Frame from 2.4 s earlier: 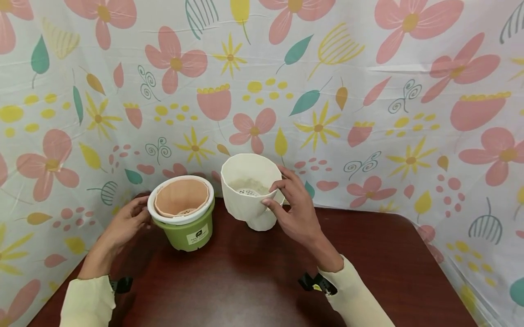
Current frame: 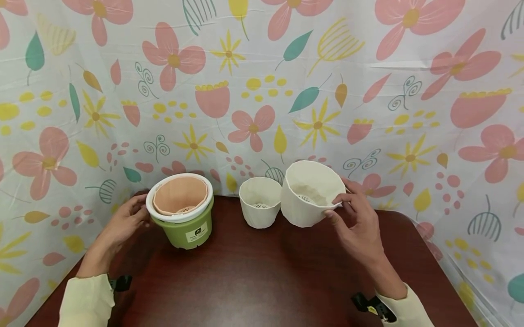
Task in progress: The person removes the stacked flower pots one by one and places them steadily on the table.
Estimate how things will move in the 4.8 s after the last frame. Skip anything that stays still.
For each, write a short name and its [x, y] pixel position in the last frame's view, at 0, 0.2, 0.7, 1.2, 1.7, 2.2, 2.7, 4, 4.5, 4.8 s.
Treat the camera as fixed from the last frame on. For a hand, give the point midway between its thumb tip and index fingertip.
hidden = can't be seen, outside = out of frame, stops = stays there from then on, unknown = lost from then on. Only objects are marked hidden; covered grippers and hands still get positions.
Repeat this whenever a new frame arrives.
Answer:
cream ribbed flower pot: [311, 193] [316, 195] [321, 194] [320, 198] [318, 201] [315, 203] [312, 206] stops
right hand: [337, 208] [341, 209] [345, 212] [342, 214] [339, 213] [335, 214] [332, 215] stops

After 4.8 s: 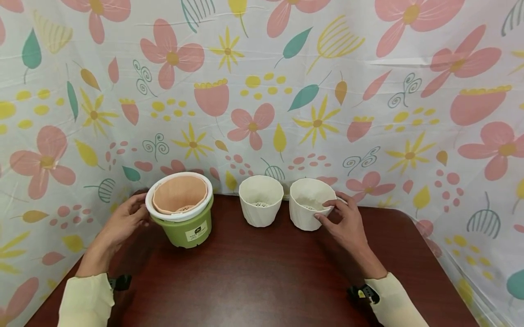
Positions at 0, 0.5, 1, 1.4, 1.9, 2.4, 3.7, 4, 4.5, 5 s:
right hand: [329, 211] [331, 208] [332, 202] [326, 197] [312, 197] [304, 197] [262, 197] [255, 197] [240, 200] [223, 204]

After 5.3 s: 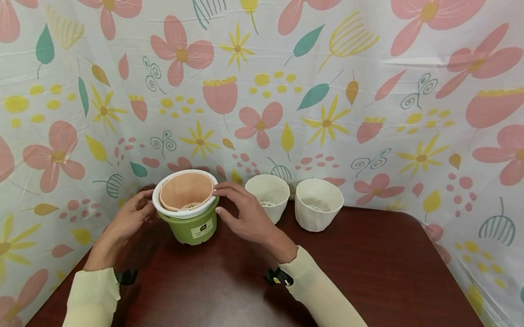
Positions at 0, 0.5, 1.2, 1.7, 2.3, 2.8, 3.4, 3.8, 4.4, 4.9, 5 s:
peach flower pot: [187, 193] [187, 193] [187, 193] [186, 193] [186, 191] [187, 191] [186, 189] [185, 188] [187, 181] [192, 173] [193, 171]
right hand: [222, 203] [213, 201] [212, 204] [211, 206] [209, 204] [210, 200] [209, 196] [209, 195] [212, 187] [217, 180] [219, 179]

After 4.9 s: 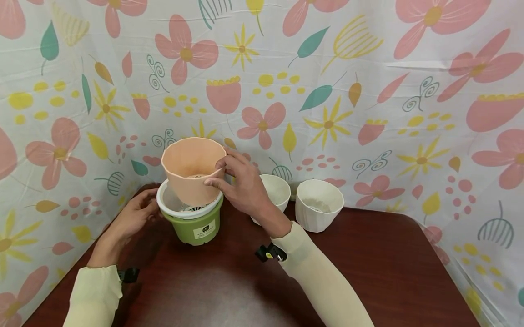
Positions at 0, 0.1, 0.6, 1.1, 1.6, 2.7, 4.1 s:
peach flower pot: [194, 172] [195, 170] [203, 173] [216, 175] [234, 176] [271, 186] [315, 190]
right hand: [220, 179] [222, 178] [231, 180] [245, 182] [263, 184] [301, 198] [346, 201]

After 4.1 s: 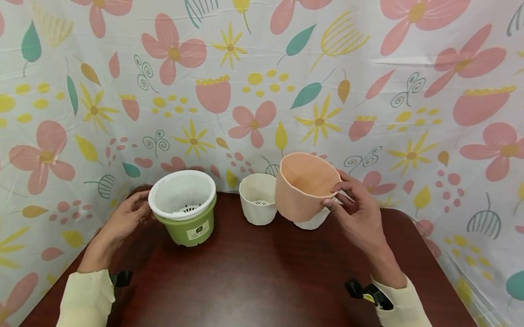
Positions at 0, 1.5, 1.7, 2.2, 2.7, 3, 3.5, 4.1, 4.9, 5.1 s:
peach flower pot: [306, 187] [347, 188] [352, 189] [368, 190] [380, 191] [383, 192] [381, 193] [376, 195] [374, 198] [374, 200]
right hand: [337, 197] [381, 201] [386, 202] [403, 204] [414, 205] [416, 205] [412, 204] [405, 205] [401, 207] [400, 208]

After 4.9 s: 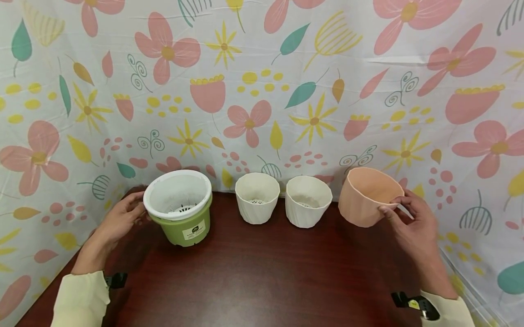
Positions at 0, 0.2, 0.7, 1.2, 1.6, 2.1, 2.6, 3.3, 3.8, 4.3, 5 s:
peach flower pot: [369, 196] [369, 198] [366, 202] [365, 205] [363, 207] [360, 207] stops
right hand: [395, 205] [394, 206] [391, 209] [388, 210] [384, 213] [381, 217] [380, 217] [381, 214] [387, 208] [390, 203] [373, 204]

